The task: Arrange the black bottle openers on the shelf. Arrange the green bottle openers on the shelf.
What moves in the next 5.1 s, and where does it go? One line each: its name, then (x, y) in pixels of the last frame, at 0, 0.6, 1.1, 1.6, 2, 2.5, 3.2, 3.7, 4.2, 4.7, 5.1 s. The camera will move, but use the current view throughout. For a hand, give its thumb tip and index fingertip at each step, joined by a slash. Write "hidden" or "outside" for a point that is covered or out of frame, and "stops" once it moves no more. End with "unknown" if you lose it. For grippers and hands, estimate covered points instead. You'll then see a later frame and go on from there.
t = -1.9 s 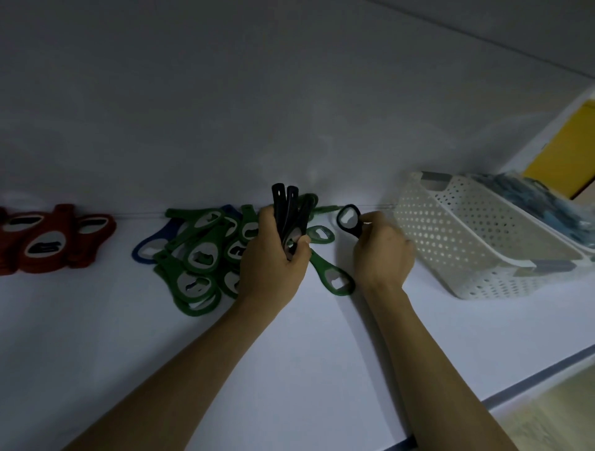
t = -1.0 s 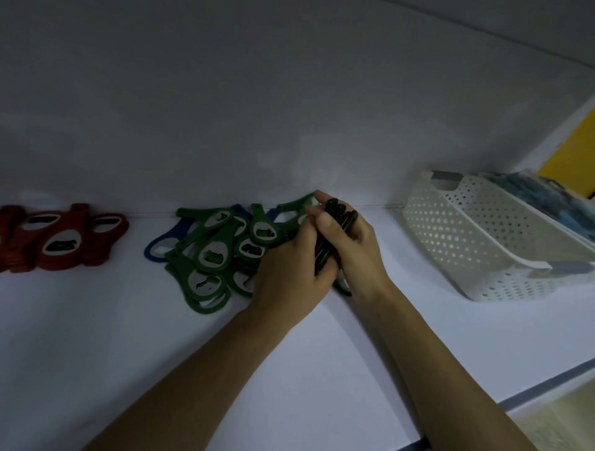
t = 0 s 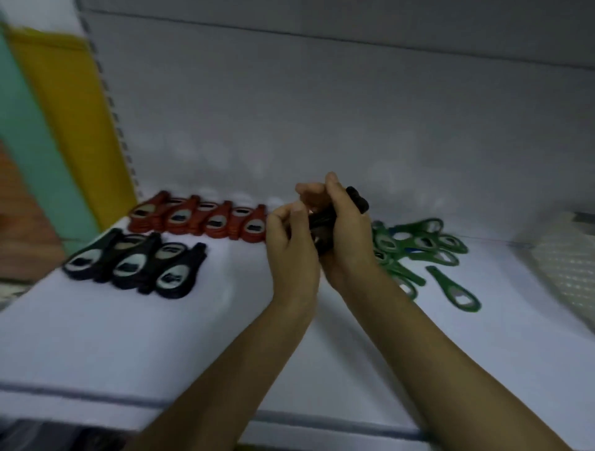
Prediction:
stack of black bottle openers: (330, 221) (203, 252) (222, 261) (198, 275) (204, 271) (212, 273) stops
stack of green bottle openers: hidden hidden hidden hidden hidden hidden hidden hidden hidden (412, 240) (378, 233)
left hand: (301, 202)/(307, 202) (193, 251)/(198, 244) (175, 290)/(189, 282) (172, 285)/(183, 282) (193, 308)/(195, 286) (208, 296)/(212, 275) (372, 267)/(366, 242) (373, 264)/(356, 228) (364, 261)/(361, 246) (374, 255)/(367, 243) (373, 244)/(363, 252)
right hand: (324, 179)/(306, 192) (224, 232)/(219, 214) (218, 264)/(210, 241) (189, 301)/(196, 267) (222, 265)/(233, 276) (243, 269)/(244, 261) (402, 259)/(398, 239) (377, 260)/(375, 242) (389, 256)/(401, 247) (422, 231)/(411, 237) (389, 245)/(377, 231)

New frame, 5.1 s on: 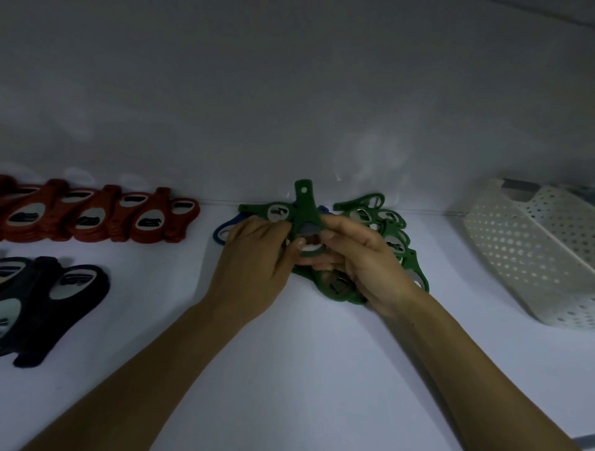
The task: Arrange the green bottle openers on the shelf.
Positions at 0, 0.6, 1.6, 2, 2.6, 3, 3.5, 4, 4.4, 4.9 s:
stack of green bottle openers: (307, 221) (274, 219) (297, 235) (285, 230) (290, 226) (283, 233) (266, 219) (275, 234) (278, 231) (296, 235)
left hand: (301, 236)/(291, 245) (278, 219)/(284, 223) (310, 252)/(308, 234) (299, 247)/(305, 243) (313, 237)/(309, 221) (302, 239)/(310, 245) (283, 216)/(285, 230) (280, 208)/(294, 243) (283, 215)/(299, 230) (314, 256)/(316, 233)
right hand: (320, 235)/(305, 219) (313, 265)/(311, 247) (338, 223)/(341, 230) (341, 240)/(339, 231) (327, 233)/(322, 232) (306, 251)/(318, 262) (314, 277)/(331, 270) (338, 242)/(335, 238) (353, 223)/(339, 209) (319, 245)/(318, 238)

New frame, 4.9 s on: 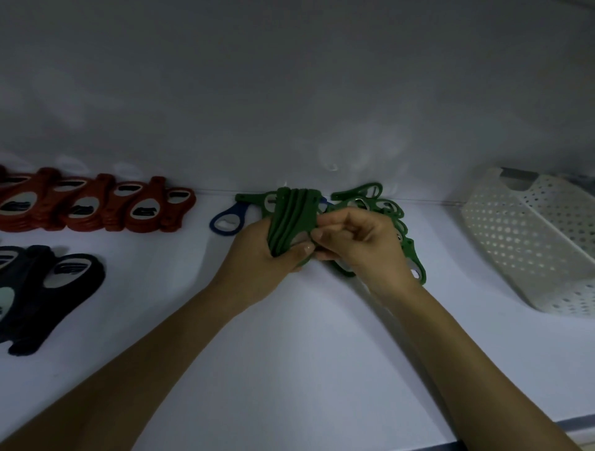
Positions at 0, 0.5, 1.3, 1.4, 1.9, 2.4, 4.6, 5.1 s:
stack of green bottle openers: (293, 223) (288, 215) (296, 227) (294, 227) (280, 220) (290, 229) (5, 378) hidden
green bottle opener: (342, 266) (321, 243) (310, 228) hidden hidden hidden hidden hidden
left hand: (311, 244)/(314, 221) (291, 212)/(300, 230) (320, 236)/(315, 224) (307, 237)/(308, 228) (288, 209)/(299, 222) (314, 225)/(305, 233) unknown
right hand: (316, 233)/(315, 226) (313, 252)/(334, 245) (319, 229)/(319, 227) (320, 224)/(322, 231) (317, 244)/(324, 231) (317, 244)/(329, 241) (57, 231)/(35, 274) outside

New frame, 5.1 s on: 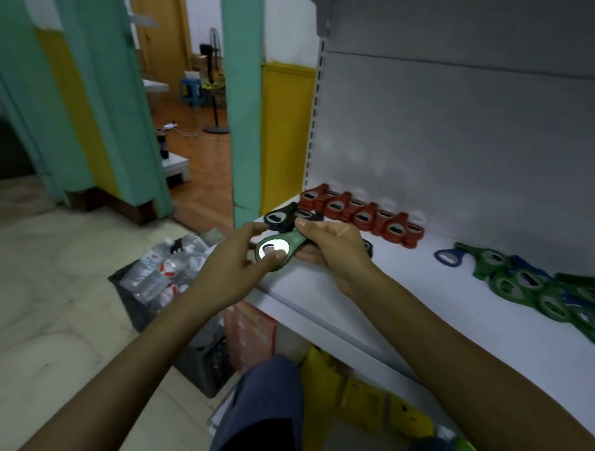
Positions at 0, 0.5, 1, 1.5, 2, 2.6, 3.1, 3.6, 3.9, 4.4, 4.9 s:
stack of green bottle openers: (281, 247) (246, 233) (245, 232) (235, 241) hidden hidden hidden hidden hidden hidden hidden
stack of green bottle openers: hidden hidden hidden hidden hidden outside (574, 296) (571, 297) (572, 295) (575, 300) (568, 297)
left hand: (282, 253)/(271, 227) (249, 251)/(230, 244) (250, 251)/(229, 245) (324, 235)/(317, 203) (573, 336)/(577, 310) outside (573, 294)/(593, 304) (576, 306)/(592, 307) (581, 306)/(594, 306) (583, 309)/outside (575, 304)/(583, 300)
right hand: (296, 223)/(293, 229) (261, 230)/(269, 231) (262, 242)/(256, 235) (337, 232)/(336, 224) outside outside outside outside outside outside outside

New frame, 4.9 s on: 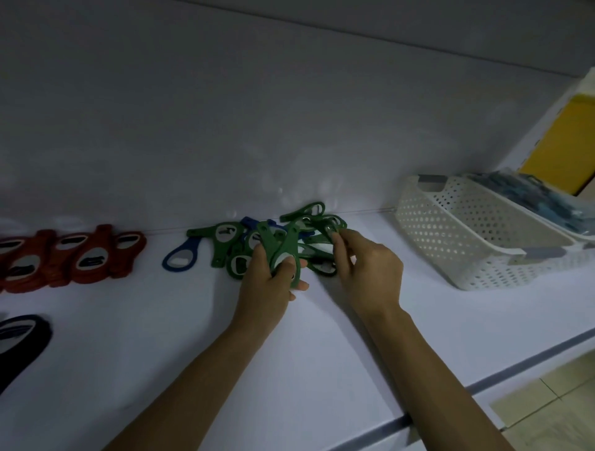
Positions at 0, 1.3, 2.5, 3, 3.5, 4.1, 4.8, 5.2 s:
stack of green bottle openers: (282, 251) (276, 246) (280, 250) (291, 245) (311, 269) (175, 311) outside outside
green bottle opener: hidden (320, 260) (325, 264) (298, 243) hidden hidden hidden hidden
left hand: (289, 255)/(292, 248) (288, 253)/(285, 240) (288, 254)/(284, 238) (306, 253)/(290, 228) (316, 288)/(307, 264) (193, 319)/(185, 289) outside unknown
right hand: (341, 233)/(339, 243) (314, 268)/(326, 265) (323, 257)/(326, 260) (307, 245)/(303, 241) (283, 254)/(272, 239) (139, 268)/(132, 269) outside outside

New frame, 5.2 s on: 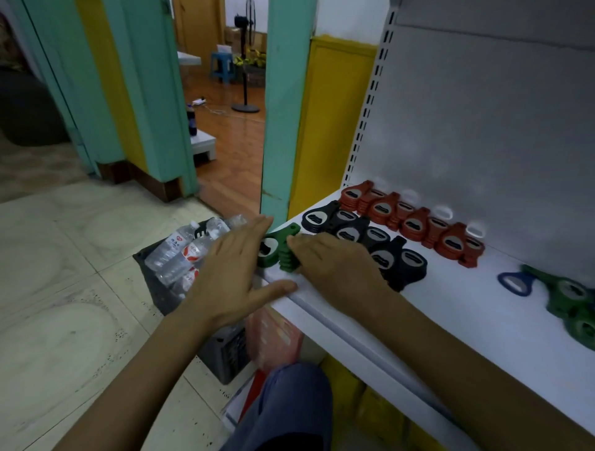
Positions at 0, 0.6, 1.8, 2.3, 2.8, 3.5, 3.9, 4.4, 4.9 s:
stack of green bottle openers: (290, 258) (283, 254) (314, 260) hidden hidden hidden hidden hidden hidden
bunch of green bottle openers: hidden hidden hidden outside outside outside outside outside (593, 299)
left hand: (295, 277)/(271, 217) (292, 267)/(280, 233) (527, 339)/(516, 282) outside outside outside outside outside outside
right hand: (306, 267)/(298, 238) (294, 264)/(289, 247) (498, 309)/(499, 282) outside outside outside outside outside outside

